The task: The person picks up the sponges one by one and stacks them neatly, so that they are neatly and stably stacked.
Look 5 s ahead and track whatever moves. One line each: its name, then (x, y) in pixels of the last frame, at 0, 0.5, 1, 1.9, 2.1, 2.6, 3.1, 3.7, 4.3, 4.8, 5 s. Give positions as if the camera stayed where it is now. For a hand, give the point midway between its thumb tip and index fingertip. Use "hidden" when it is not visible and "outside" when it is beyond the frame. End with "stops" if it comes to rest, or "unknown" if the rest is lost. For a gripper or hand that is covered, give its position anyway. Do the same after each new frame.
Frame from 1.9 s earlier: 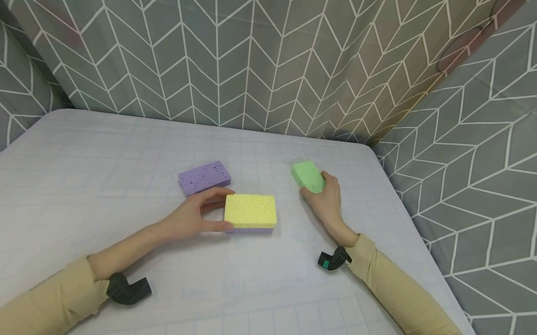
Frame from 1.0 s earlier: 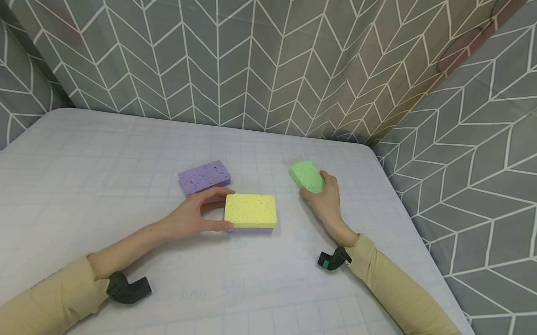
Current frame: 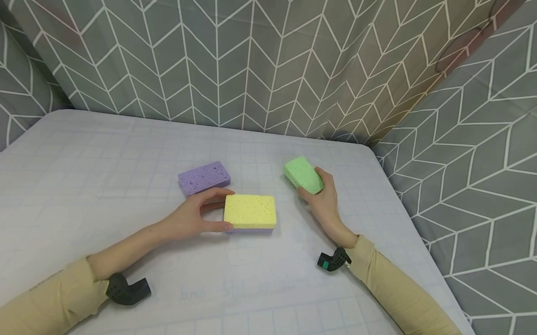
green sponge: (303, 176) (301, 176) (296, 177) (283, 182) (280, 184) (269, 192) (261, 199) (255, 204) stops
right hand: (306, 178) (304, 178) (299, 178) (286, 184) (283, 186) (272, 195) (263, 202) (256, 205) stops

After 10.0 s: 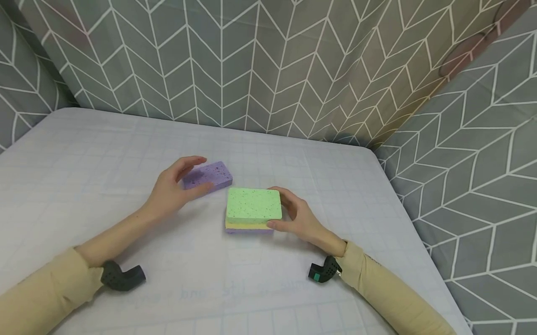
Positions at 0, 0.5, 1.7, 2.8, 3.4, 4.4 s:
left hand: (204, 173) (190, 169) (196, 177) (195, 171) (196, 172) (206, 176)

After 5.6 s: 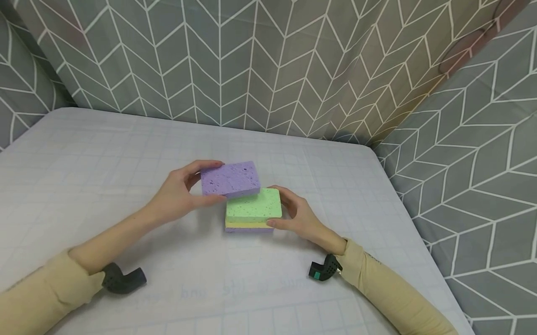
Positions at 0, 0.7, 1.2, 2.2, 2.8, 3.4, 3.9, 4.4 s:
purple sponge: (230, 181) (240, 191) (246, 195) (251, 197) stops
left hand: (219, 182) (230, 192) (235, 196) (240, 195) stops

